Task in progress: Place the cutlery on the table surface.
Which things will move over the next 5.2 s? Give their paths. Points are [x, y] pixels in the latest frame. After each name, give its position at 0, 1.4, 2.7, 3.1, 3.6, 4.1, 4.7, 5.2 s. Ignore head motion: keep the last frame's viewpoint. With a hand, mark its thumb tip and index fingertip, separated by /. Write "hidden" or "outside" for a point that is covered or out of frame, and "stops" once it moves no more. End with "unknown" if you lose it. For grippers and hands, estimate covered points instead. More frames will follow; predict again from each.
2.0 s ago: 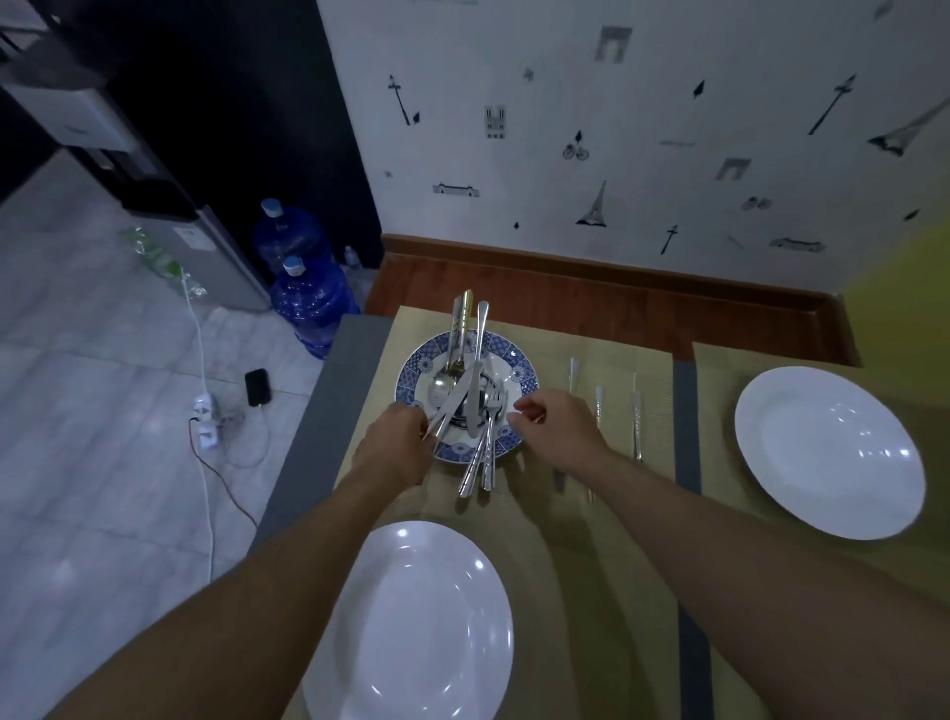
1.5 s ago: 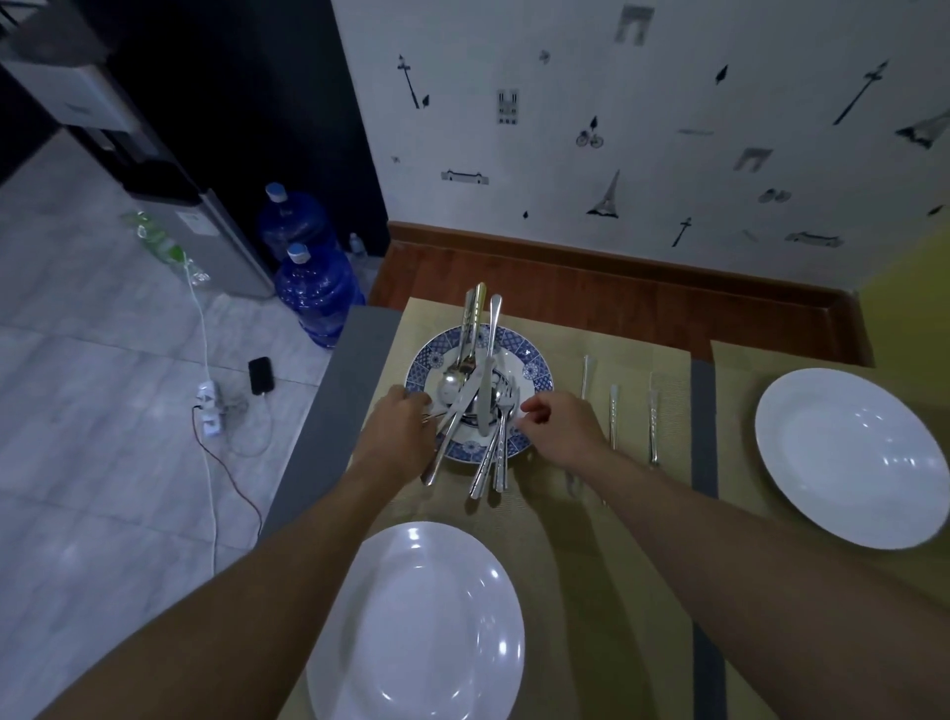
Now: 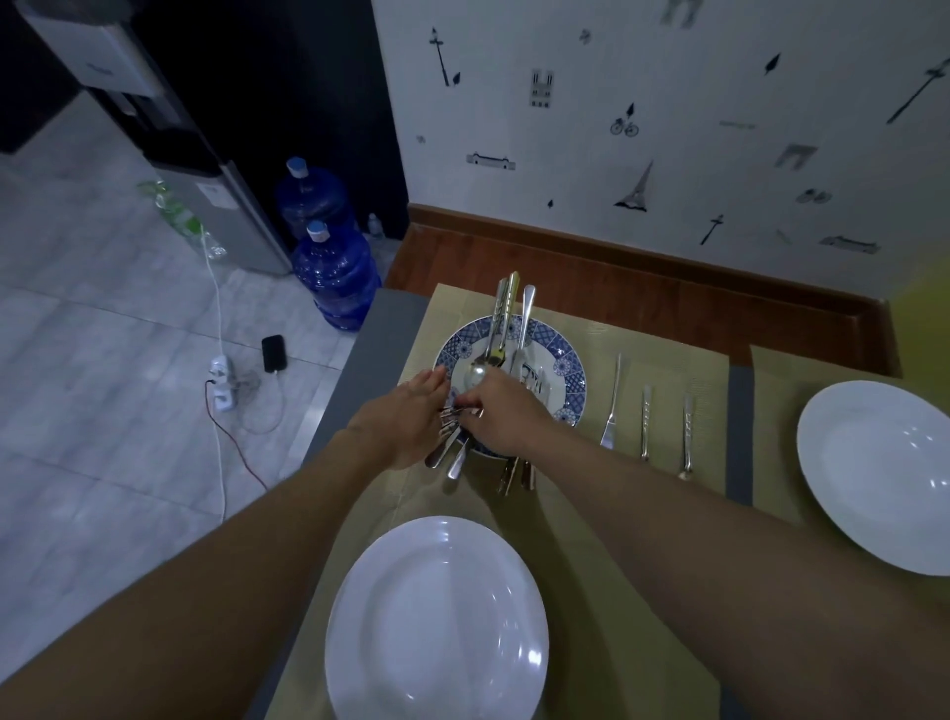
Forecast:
silver spoon with patterned handle: [505, 319] hidden [557, 368] [584, 418] [597, 431] [596, 433] [596, 439] [597, 448]
silver fork with patterned handle: hidden hidden hidden hidden [531, 451] [525, 452] [507, 460] [507, 471]
left hand: [443, 406]/[448, 368] [429, 400]/[449, 370] [453, 405]/[455, 375] [492, 404]/[494, 388] [534, 410]/[556, 388] [536, 426]/[521, 443] [516, 445]/[506, 463] [522, 449]/[512, 470]
right hand: [458, 415]/[453, 406] [467, 427]/[454, 424] [555, 347]/[549, 345] [586, 392]/[584, 392] [608, 405]/[600, 405] [604, 411]/[600, 409] [609, 420]/[605, 424] [613, 434]/[613, 431]

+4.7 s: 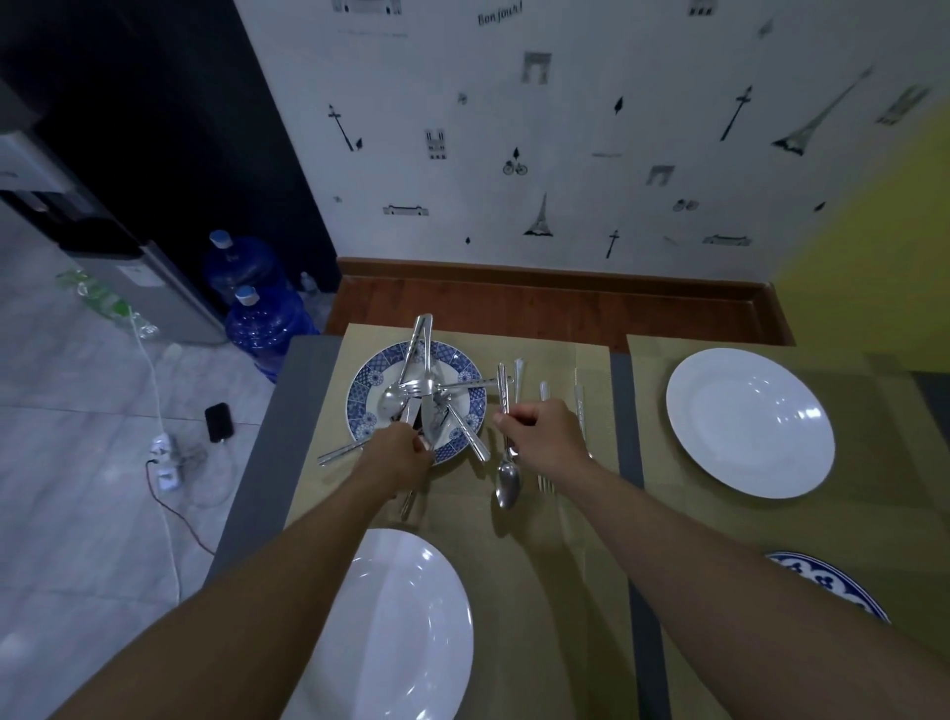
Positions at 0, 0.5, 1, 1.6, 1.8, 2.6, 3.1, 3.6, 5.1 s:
silver spoon with patterned handle: [506, 438] [507, 448] [543, 452] [592, 488] [617, 500] [633, 569] [618, 621] [606, 663] [610, 675]
silver fork with patterned handle: [420, 468] [419, 476] [446, 486] [529, 529] [559, 542] [585, 543] [541, 588] [564, 662] [564, 673]
left hand: [427, 453]/[418, 471] [429, 454]/[422, 475] [451, 464]/[445, 489] [529, 515]/[529, 528] [558, 517]/[564, 535] [575, 554]/[576, 563] [540, 579]/[544, 590] [568, 652]/[568, 658] [573, 686]/[578, 605]
right hand: [497, 414]/[498, 420] [499, 425]/[502, 423] [548, 439]/[536, 425] [602, 494]/[603, 467] [629, 498]/[629, 477] [642, 578]/[633, 576] [620, 609]/[629, 642] [611, 655]/[603, 664] [607, 688]/[608, 603]

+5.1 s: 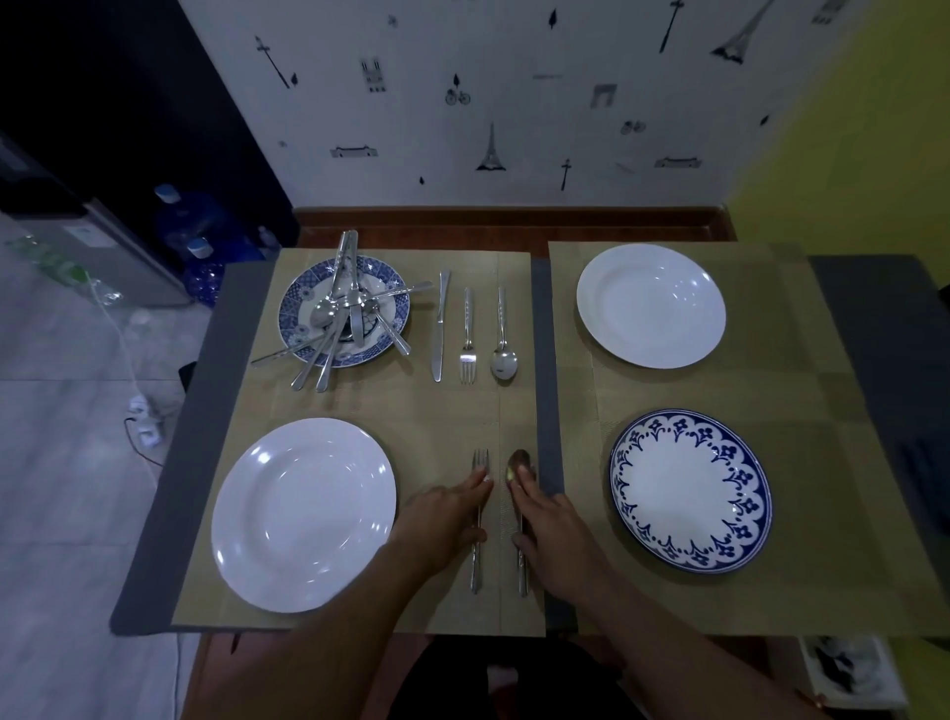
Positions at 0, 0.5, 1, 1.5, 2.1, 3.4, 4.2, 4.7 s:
silver table knife: [319, 349] [319, 349] [319, 349] [319, 349] [317, 335] [298, 362] [327, 359] [407, 413]
left hand: [486, 531]/[493, 470] [485, 525]/[494, 476] [446, 464]/[447, 433] [371, 413]/[368, 388] [310, 348]/[312, 354] [305, 379]/[306, 383] [333, 379]/[334, 376] [411, 416]/[412, 415]
right hand: [514, 529]/[515, 463] [509, 523]/[514, 463] [489, 468]/[491, 425] [426, 443]/[422, 397] [393, 448]/[402, 412] [388, 439]/[407, 415] [384, 442]/[395, 403] [492, 411]/[494, 386]

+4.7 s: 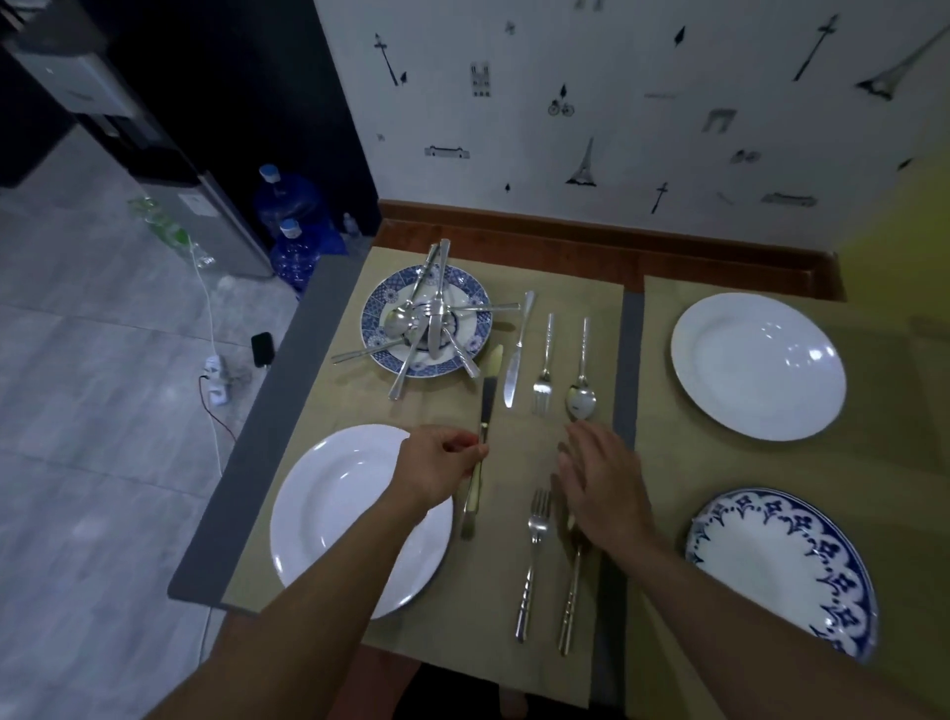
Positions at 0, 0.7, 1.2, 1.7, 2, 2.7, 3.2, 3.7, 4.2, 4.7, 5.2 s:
silver table knife: [481, 442] [504, 540] [499, 544] [488, 559] stops
left hand: [484, 445]/[484, 444] [506, 558]/[500, 560] [514, 554]/[515, 484] [491, 563]/[510, 473] [488, 570]/[506, 479] [485, 567]/[507, 479] [487, 573]/[508, 477] stops
right hand: [566, 454]/[570, 426] [616, 452]/[647, 418] stops

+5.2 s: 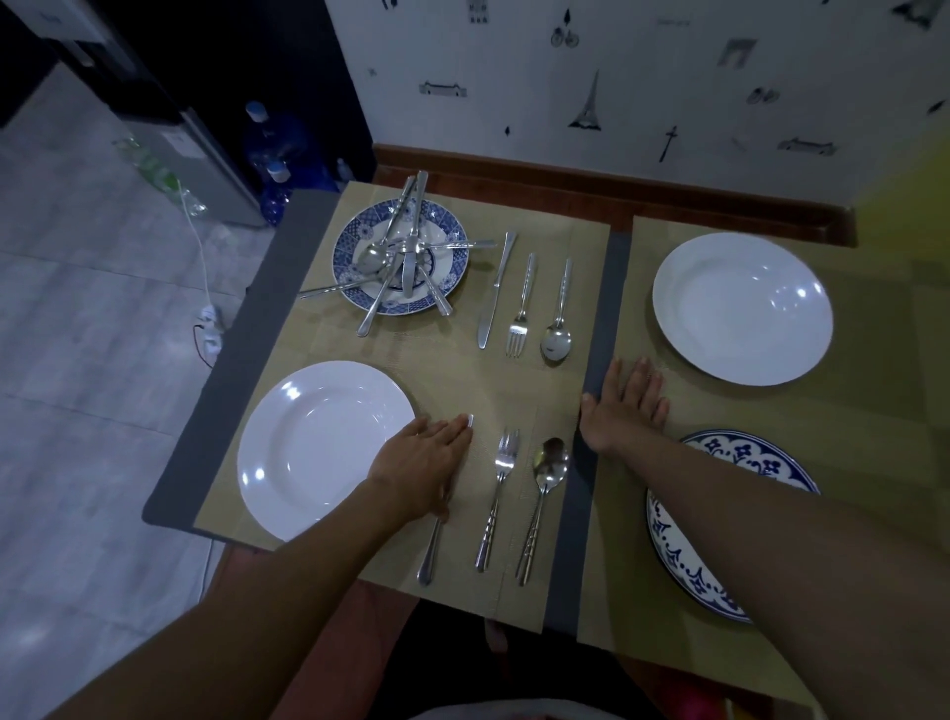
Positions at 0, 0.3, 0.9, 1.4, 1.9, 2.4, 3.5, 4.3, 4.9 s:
silver spoon: [387, 227] [387, 227] [387, 227] [387, 227] [387, 227] [387, 227] [372, 226] [444, 200] [542, 253]
silver fork: [442, 245] [442, 245] [442, 245] [442, 245] [442, 245] [433, 243] hidden [423, 247] [443, 264]
left hand: [453, 508]/[475, 414] [464, 453]/[470, 397] [401, 323]/[393, 312] [358, 281]/[355, 277] [350, 285]/[351, 290] [358, 278]/[358, 270] [358, 278]/[353, 248] [367, 267]/[359, 261] [436, 261]/[433, 263]
right hand: [587, 395]/[618, 360] [595, 387]/[621, 363] [514, 316]/[528, 303] [451, 278]/[456, 269] [432, 281]/[445, 273] [432, 242]/[435, 240] [369, 236]/[375, 245] [438, 215]/[440, 214] [534, 268]/[534, 265]

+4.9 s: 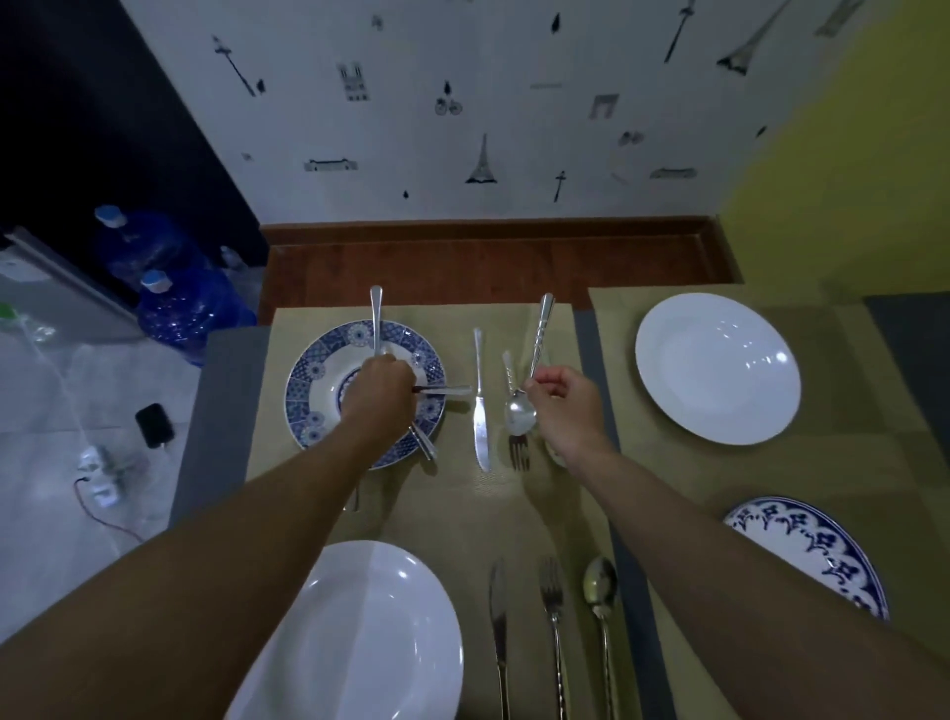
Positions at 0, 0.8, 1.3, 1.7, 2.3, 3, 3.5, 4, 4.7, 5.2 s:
silver spoon: [533, 365] [596, 385] [773, 421] [876, 413] [909, 382] [888, 383] [890, 383] [905, 387] stops
silver fork: [420, 390] [529, 394] [715, 423] [829, 423] [887, 390] [863, 390] [857, 386] [864, 382] stops
left hand: [412, 389]/[407, 390] [533, 403]/[522, 383] [723, 433]/[710, 420] [835, 422]/[828, 417] [879, 389]/[892, 387] [880, 403]/[862, 362] [875, 402]/[853, 359] [897, 388]/[870, 350] [807, 391]/[759, 352] [611, 431]/[576, 393]
right hand: [527, 381]/[527, 378] [593, 401]/[594, 392] [775, 439]/[776, 434] [891, 430]/[876, 417] [918, 395]/[908, 386] [892, 409]/[881, 371] [900, 410]/[886, 371] [916, 393]/[894, 364] [855, 370]/[841, 325] [650, 425]/[646, 366]

